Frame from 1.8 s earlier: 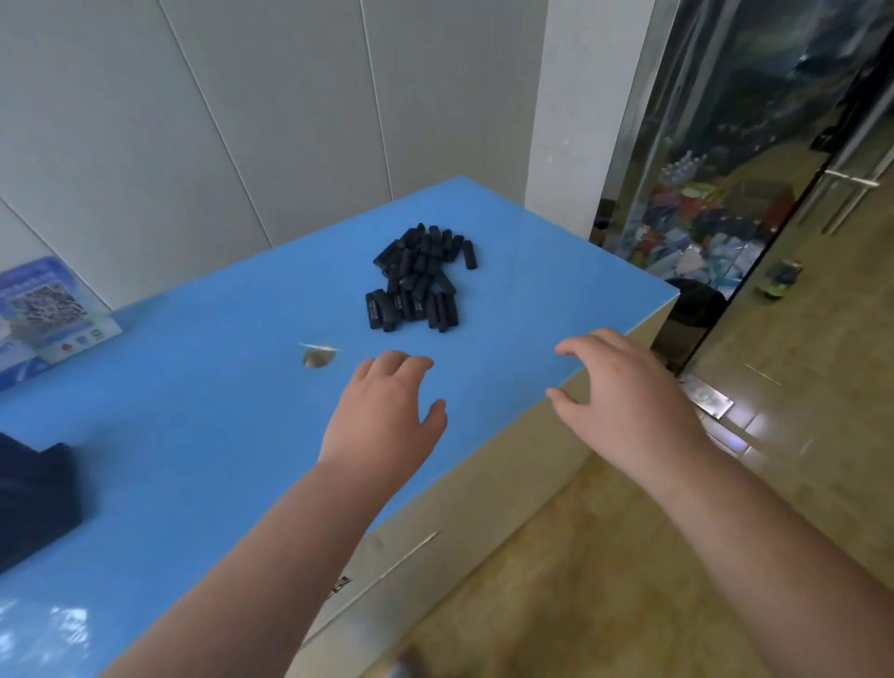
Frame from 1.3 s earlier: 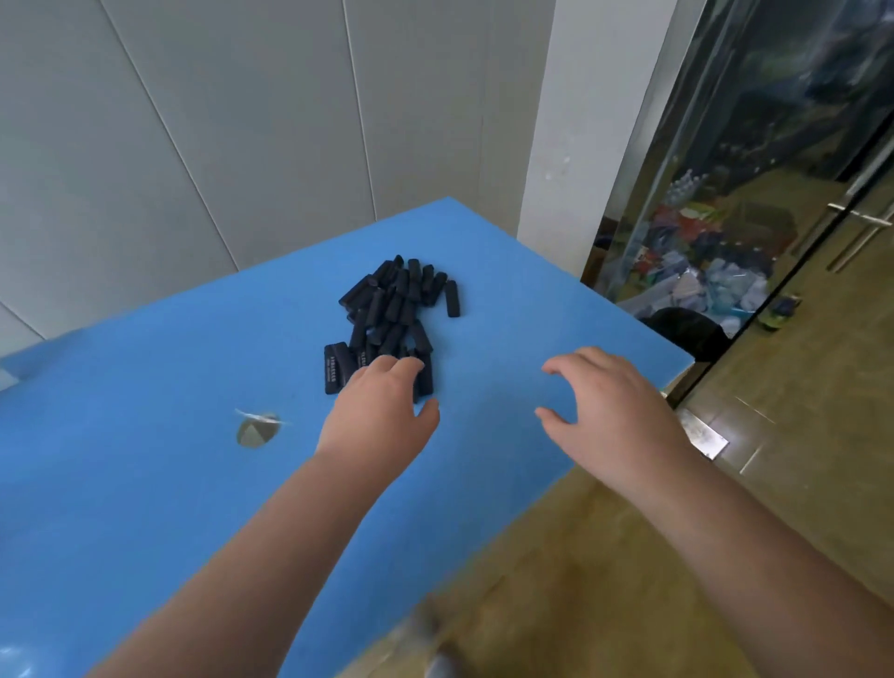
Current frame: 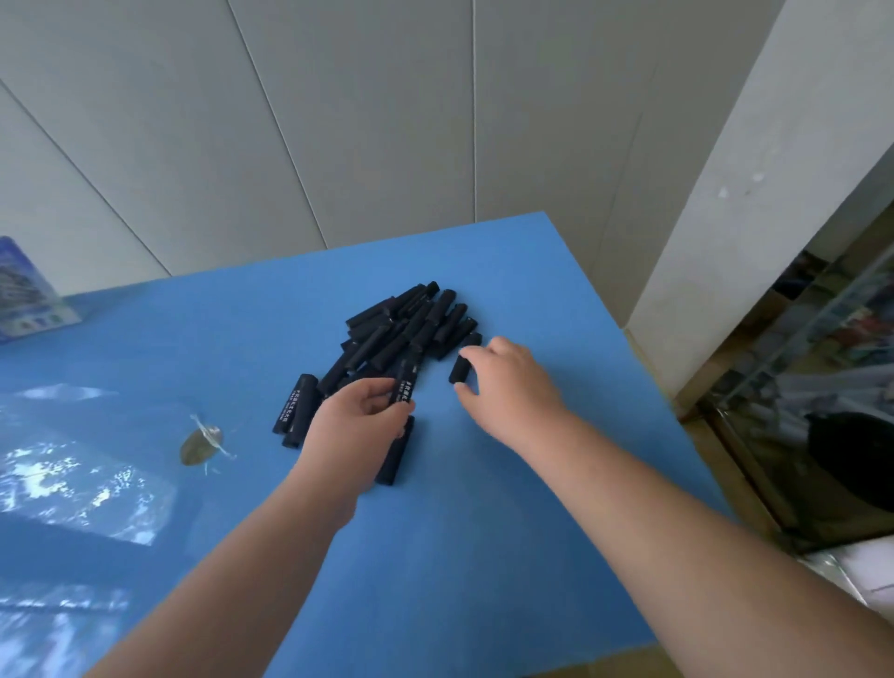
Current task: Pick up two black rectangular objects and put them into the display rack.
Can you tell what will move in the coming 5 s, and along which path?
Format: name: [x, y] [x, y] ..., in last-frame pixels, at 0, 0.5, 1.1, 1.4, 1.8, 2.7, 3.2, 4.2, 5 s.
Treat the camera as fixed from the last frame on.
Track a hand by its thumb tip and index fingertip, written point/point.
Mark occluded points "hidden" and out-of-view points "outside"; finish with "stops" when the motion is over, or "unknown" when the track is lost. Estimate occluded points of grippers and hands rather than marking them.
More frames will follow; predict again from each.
black lighter with white text: [407, 380] [384, 378] [352, 393] [229, 438] outside outside outside hidden outside
black lighter with white text: [464, 359] [479, 361] [433, 395] [308, 427] [33, 555] outside outside outside outside
left hand: [409, 398]/[398, 378] [397, 396]/[391, 379] [361, 411]/[363, 404] [239, 451]/[237, 449] outside outside outside outside outside
right hand: [459, 380]/[465, 357] [495, 378]/[488, 380] [430, 391]/[424, 394] [315, 425]/[297, 415] [61, 543]/[57, 532] outside outside outside outside

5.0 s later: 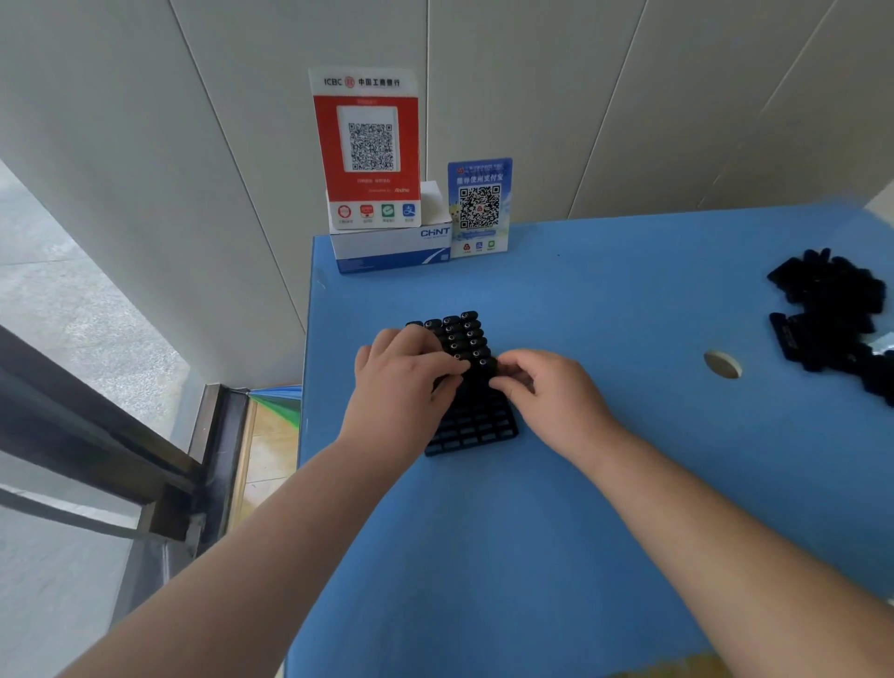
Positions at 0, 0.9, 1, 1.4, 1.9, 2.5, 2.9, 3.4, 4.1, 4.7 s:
black lighter with white text: hidden [886, 377] [886, 377] [886, 377] [886, 377] [883, 382] [881, 385] [878, 390] outside outside
left hand: [452, 381]/[459, 364] [743, 456]/[740, 405] [816, 475]/[812, 426] outside outside outside outside outside outside outside
right hand: [491, 382]/[486, 373] outside outside outside outside outside outside outside/[890, 368] outside outside

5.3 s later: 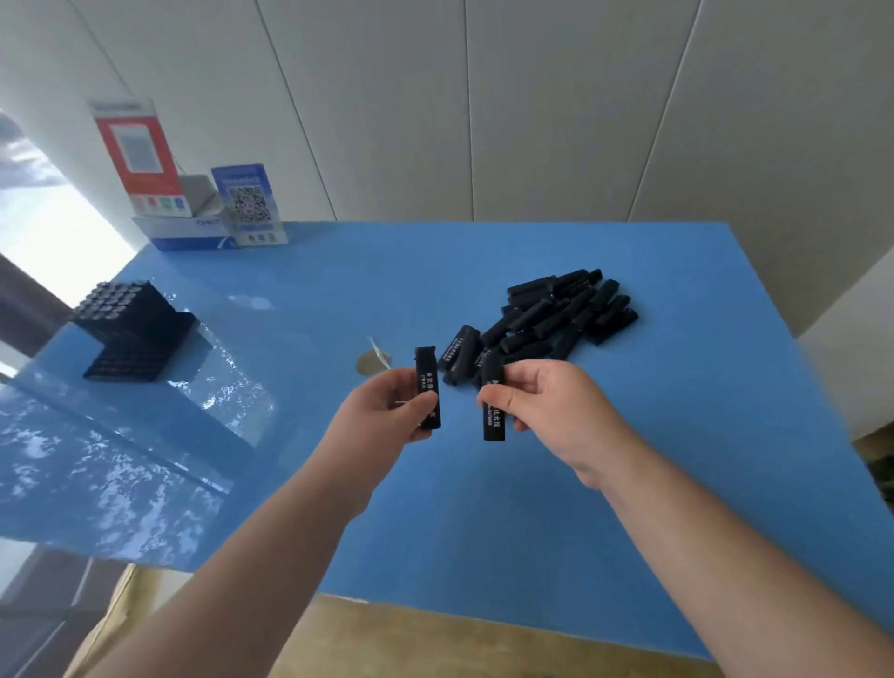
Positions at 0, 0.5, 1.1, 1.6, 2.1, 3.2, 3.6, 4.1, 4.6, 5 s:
black lighter with white text: [427, 387] [155, 433] [50, 404] [45, 341] [96, 342] [95, 341] hidden hidden hidden hidden
black lighter with white text: [493, 400] [251, 407] [134, 382] [109, 338] [123, 341] [132, 345] hidden hidden hidden hidden
left hand: [433, 397]/[442, 383] [159, 445]/[159, 434] [53, 414]/[46, 400] [50, 347]/[39, 338] [87, 349]/[92, 344] [93, 352]/[76, 351] [57, 327]/[34, 316] [128, 362]/[148, 319] [295, 508]/[322, 427] [439, 537]/[461, 455]
right hand: [480, 386]/[473, 379] [232, 406]/[225, 399] [109, 383]/[109, 378] [87, 340]/[81, 332] [101, 339]/[100, 329] [118, 349]/[112, 348] [124, 350]/[120, 339] [221, 420]/[254, 396] [398, 629]/[458, 593] [538, 658]/[595, 617]

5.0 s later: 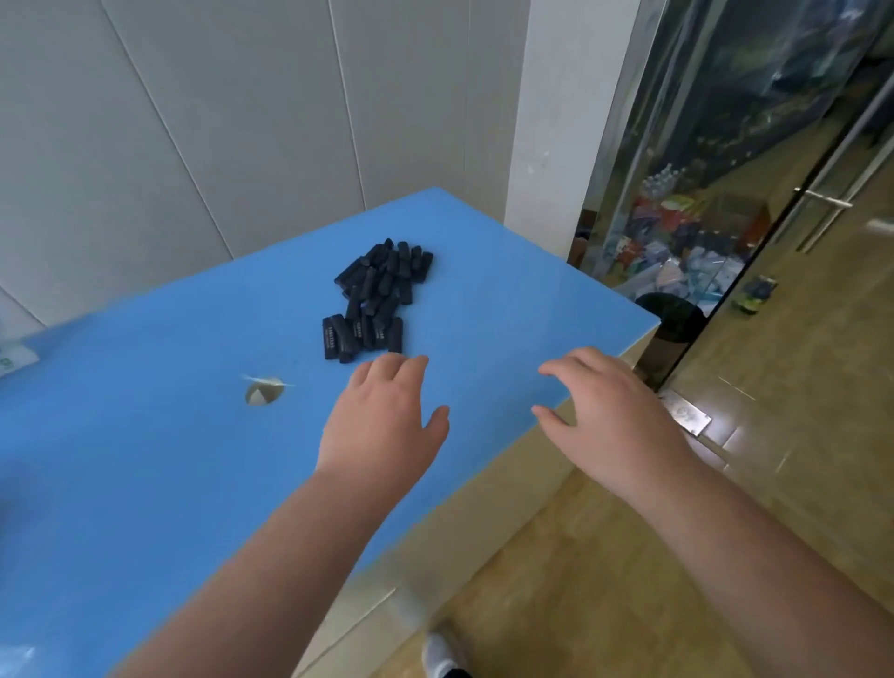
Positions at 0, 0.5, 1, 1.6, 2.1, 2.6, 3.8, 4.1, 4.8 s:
black lighter with white text: hidden hidden hidden hidden [400, 270] [399, 257] [345, 293] [292, 354] outside
black lighter with white text: [423, 266] [423, 266] [423, 266] [423, 266] [423, 266] [427, 273] [415, 266] [351, 308] outside
left hand: [442, 402]/[416, 352] [448, 307]/[427, 274] [425, 280]/[410, 271] [402, 268]/[402, 270] [381, 279]/[390, 272] [405, 270]/[407, 268] [359, 296]/[357, 297] [303, 359]/[301, 349] outside
right hand: [536, 402]/[542, 365] [523, 310]/[528, 282] [492, 270]/[491, 254] [489, 271]/[485, 264] [455, 262]/[447, 257] [433, 267]/[424, 268] [399, 265]/[416, 276] [341, 307]/[338, 315] [19, 677]/[1, 675]

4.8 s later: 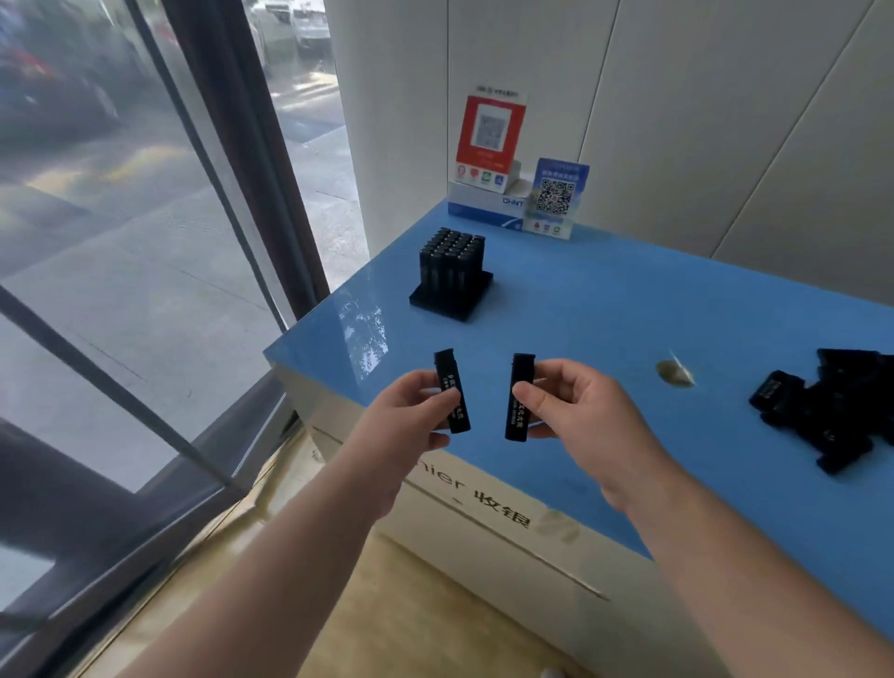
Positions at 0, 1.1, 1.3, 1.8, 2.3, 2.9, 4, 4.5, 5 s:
black lighter with white text: [451, 391] [432, 239] [442, 244] hidden hidden hidden hidden hidden hidden
black lighter with white text: [520, 397] [468, 273] [471, 272] [469, 272] [463, 276] hidden hidden hidden hidden
left hand: [456, 394]/[462, 383] [429, 221]/[434, 215] [444, 236]/[452, 227] [445, 267]/[448, 263] [441, 270]/[449, 261] [453, 271]/[465, 249] [763, 507]/[786, 452] outside outside
right hand: [518, 384]/[515, 376] [472, 262]/[468, 256] [472, 264]/[472, 261] [469, 273]/[468, 265] [461, 279]/[457, 269] [494, 300]/[504, 286] outside outside outside

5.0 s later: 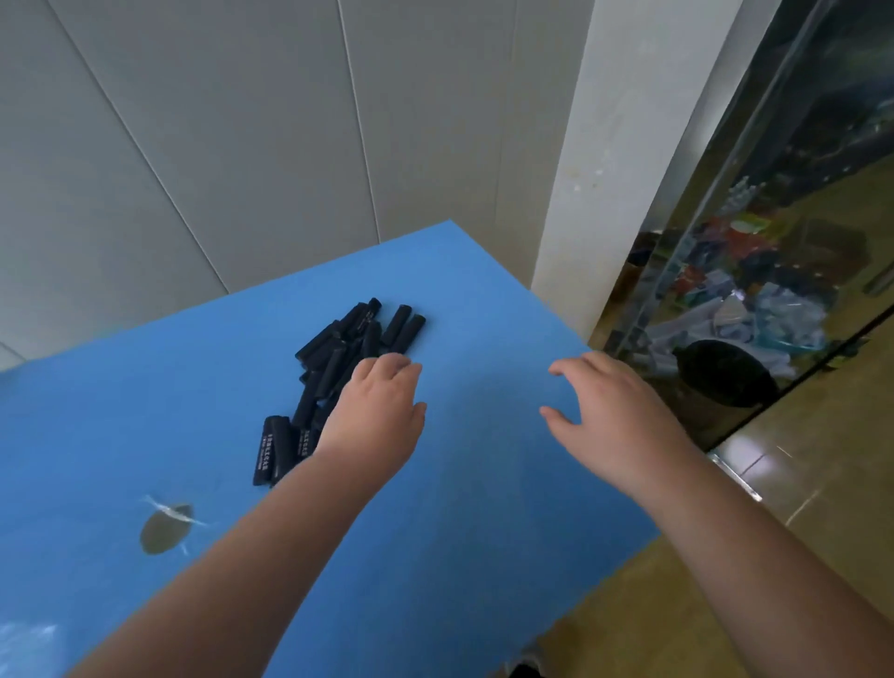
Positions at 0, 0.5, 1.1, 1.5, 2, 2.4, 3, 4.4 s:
black lighter with white text: [408, 334] [412, 325] [411, 336] [372, 336] [373, 340] [387, 368] [137, 601] outside
black lighter with white text: [395, 326] [395, 326] [395, 326] [386, 335] [437, 354] [443, 352] [246, 498] outside
left hand: [420, 397]/[412, 362] [419, 353]/[411, 342] [405, 353]/[404, 358] [373, 345]/[384, 339] [381, 348]/[380, 336] [394, 363]/[395, 356] [135, 605]/[146, 586] outside
right hand: [544, 404]/[552, 366] [517, 347]/[514, 321] [467, 338]/[456, 316] [411, 327]/[398, 324] [437, 354]/[437, 356] [437, 331]/[449, 353] [227, 500]/[230, 514] outside

